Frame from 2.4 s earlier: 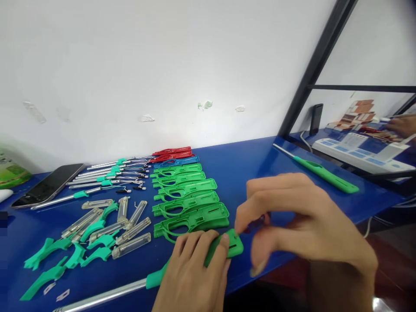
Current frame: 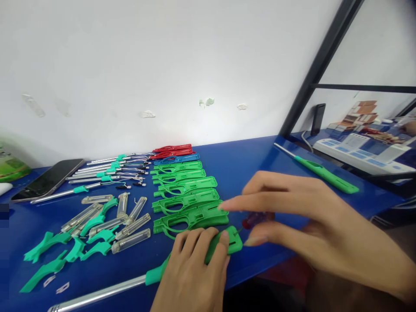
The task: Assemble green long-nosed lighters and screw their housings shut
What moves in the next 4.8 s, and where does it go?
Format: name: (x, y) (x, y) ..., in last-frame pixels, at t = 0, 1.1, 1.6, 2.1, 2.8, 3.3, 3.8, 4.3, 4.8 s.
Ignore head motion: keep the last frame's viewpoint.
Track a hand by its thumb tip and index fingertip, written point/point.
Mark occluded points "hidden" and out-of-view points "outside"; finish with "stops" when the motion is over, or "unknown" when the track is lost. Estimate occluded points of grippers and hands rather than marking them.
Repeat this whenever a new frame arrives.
assembled green long-nosed lighter: (158, 274) hidden hidden (283, 176) (295, 172) (299, 173) (296, 175) stops
small screwdriver with clear and red handle: (248, 223) (253, 181) (242, 179) stops
open green housing half: (193, 218) (193, 218) (193, 218) (193, 218) (194, 217) (201, 220) (208, 253) (206, 255) (205, 257)
right hand: (242, 229)/(223, 214) (261, 184)/(256, 183) (295, 263)/(246, 237) (318, 206)/(302, 204) (311, 181)/(321, 189) (314, 185)/(314, 191) (231, 260)/(226, 258) (232, 256)/(228, 246) (231, 254)/(228, 242)

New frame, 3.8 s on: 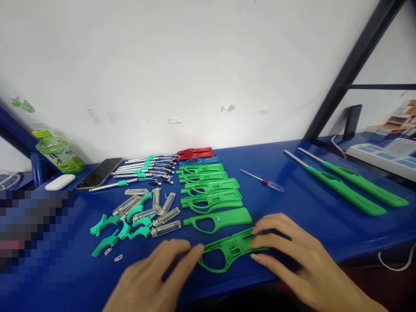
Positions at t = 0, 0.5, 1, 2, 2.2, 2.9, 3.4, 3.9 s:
metal nozzle tube with teal collar and wires: (122, 183) (126, 181) (124, 180) hidden hidden (178, 255) (172, 254) (171, 255)
right hand: (257, 255)/(252, 252) (257, 252)/(253, 243) (256, 250)/(252, 239) (254, 248)/(253, 246) stops

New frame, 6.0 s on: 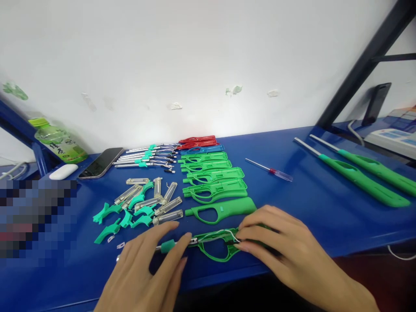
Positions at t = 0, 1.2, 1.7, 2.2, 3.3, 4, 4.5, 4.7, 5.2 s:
teal plastic trigger: (142, 220) hidden (129, 223) (188, 233) (224, 242) stops
left hand: (181, 258)/(193, 233) (154, 206)/(159, 205) (135, 217)/(137, 221) (167, 229)/(178, 227) (206, 235)/(215, 241) (206, 232)/(216, 239) (209, 235)/(217, 241) (205, 238)/(217, 243) (192, 251)/(214, 239)
right hand: (241, 241)/(238, 242) (242, 243)/(237, 243) (243, 243)/(238, 242) (241, 243)/(238, 243) (241, 246)/(240, 247) (241, 244)/(244, 250) (241, 245)/(248, 248) (241, 247)/(246, 252) (242, 247)/(243, 250)

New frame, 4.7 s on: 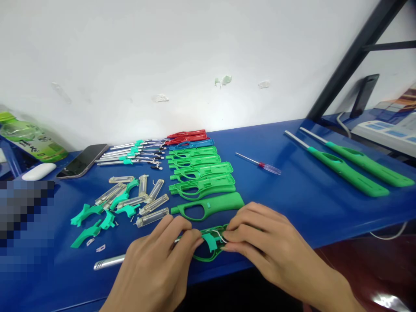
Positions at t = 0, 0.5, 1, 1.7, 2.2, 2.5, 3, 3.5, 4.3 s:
metal nozzle tube with teal collar and wires: (150, 251) (153, 247) (153, 247) (153, 246) (154, 243) (153, 244) (152, 245) (145, 248) (145, 248)
left hand: (189, 237)/(201, 241) (176, 251)/(200, 236) (197, 253)/(203, 242) (191, 248)/(203, 245) (192, 244)/(203, 241) (181, 232)/(196, 226) (178, 235)/(192, 240) (142, 214)/(148, 211) (145, 216)/(142, 217)
right hand: (225, 244)/(230, 249) (226, 244)/(228, 246) (226, 248)/(225, 242) (226, 247)/(222, 241) (226, 247)/(219, 234) (228, 247)/(219, 239) (227, 249)/(216, 238) (228, 247)/(216, 239) (232, 242)/(223, 234)

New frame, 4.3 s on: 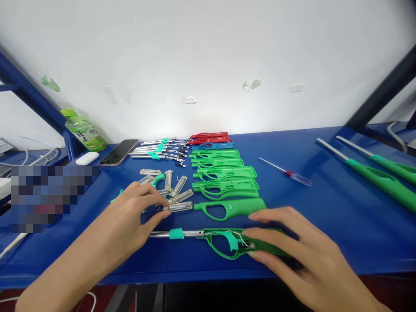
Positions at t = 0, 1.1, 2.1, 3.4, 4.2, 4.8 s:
clear plastic gas tank: (179, 207) (267, 234) (266, 232) (268, 242) stops
small slotted metal lever: (134, 228) (134, 228) hidden (244, 228) (254, 235) (254, 235)
left hand: (171, 207)/(167, 207) (120, 222)/(134, 221) (144, 218)/(138, 228) (249, 225)/(248, 233) (271, 245)/(255, 242) (263, 235)/(256, 242)
right hand: (256, 246)/(247, 236) (268, 236)/(261, 231) (266, 234)/(259, 231) (270, 240)/(272, 250) (275, 239)/(275, 246) (277, 239)/(276, 246)

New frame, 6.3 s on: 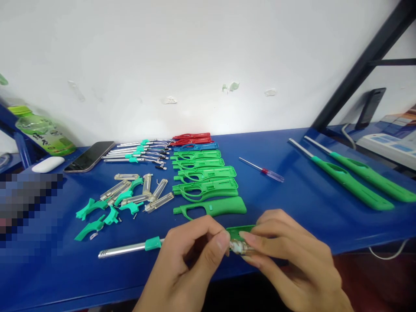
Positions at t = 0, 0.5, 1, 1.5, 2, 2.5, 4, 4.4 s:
open green housing half: (232, 233) (232, 233) (232, 233) (221, 240) (221, 243) (218, 243) (221, 237) (224, 237)
metal nozzle tube with teal collar and wires: (153, 244) (153, 244) (153, 244) (150, 246) (151, 245) (151, 246) (145, 250) (148, 249)
clear plastic gas tank: (244, 248) (248, 256) (245, 257) (267, 220) (242, 239) (241, 253) (262, 220) (242, 219)
small slotted metal lever: (231, 245) (239, 254) (238, 256) (265, 221) (240, 245) (238, 260) (257, 222) (231, 223)
left hand: (231, 228)/(224, 265) (244, 233)/(234, 268) (244, 236)/(234, 271) (193, 227)/(202, 235) (199, 234)/(207, 245) (196, 234)/(206, 243) (203, 226)/(213, 233) (203, 229)/(217, 232)
right hand: (247, 246)/(244, 248) (257, 247)/(243, 259) (251, 248)/(244, 256) (240, 227)/(255, 226) (233, 229)/(232, 244) (223, 231)/(232, 247) (238, 229)/(247, 225) (234, 224)/(233, 219)

